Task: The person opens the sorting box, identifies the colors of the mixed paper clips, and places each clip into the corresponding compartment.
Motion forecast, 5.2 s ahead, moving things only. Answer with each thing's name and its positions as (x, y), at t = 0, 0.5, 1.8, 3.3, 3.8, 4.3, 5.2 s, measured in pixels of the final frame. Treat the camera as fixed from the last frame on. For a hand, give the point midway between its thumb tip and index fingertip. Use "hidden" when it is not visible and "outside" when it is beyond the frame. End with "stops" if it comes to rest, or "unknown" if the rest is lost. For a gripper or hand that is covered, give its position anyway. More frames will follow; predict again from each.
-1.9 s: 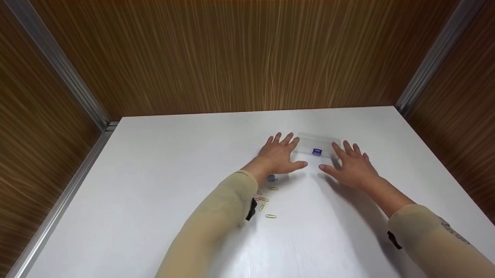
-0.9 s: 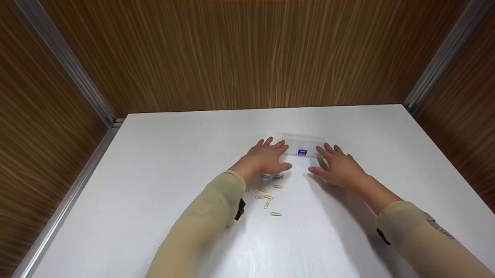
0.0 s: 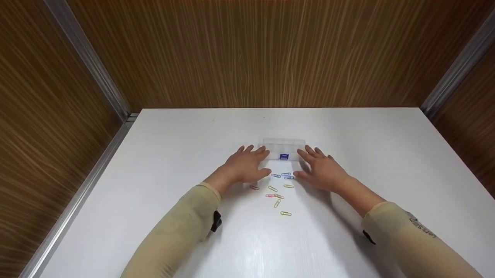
right hand: (301, 159) (297, 163) (300, 155) (300, 148) stops

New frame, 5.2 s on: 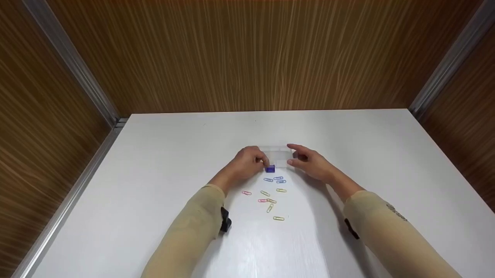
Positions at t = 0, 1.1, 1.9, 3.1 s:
left hand: (270, 164) (262, 155) (261, 153) (258, 145)

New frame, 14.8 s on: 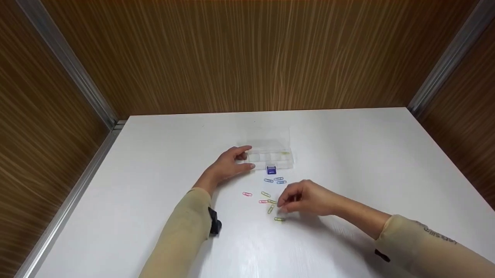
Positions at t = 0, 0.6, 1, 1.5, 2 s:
right hand: (285, 207) (282, 218) stops

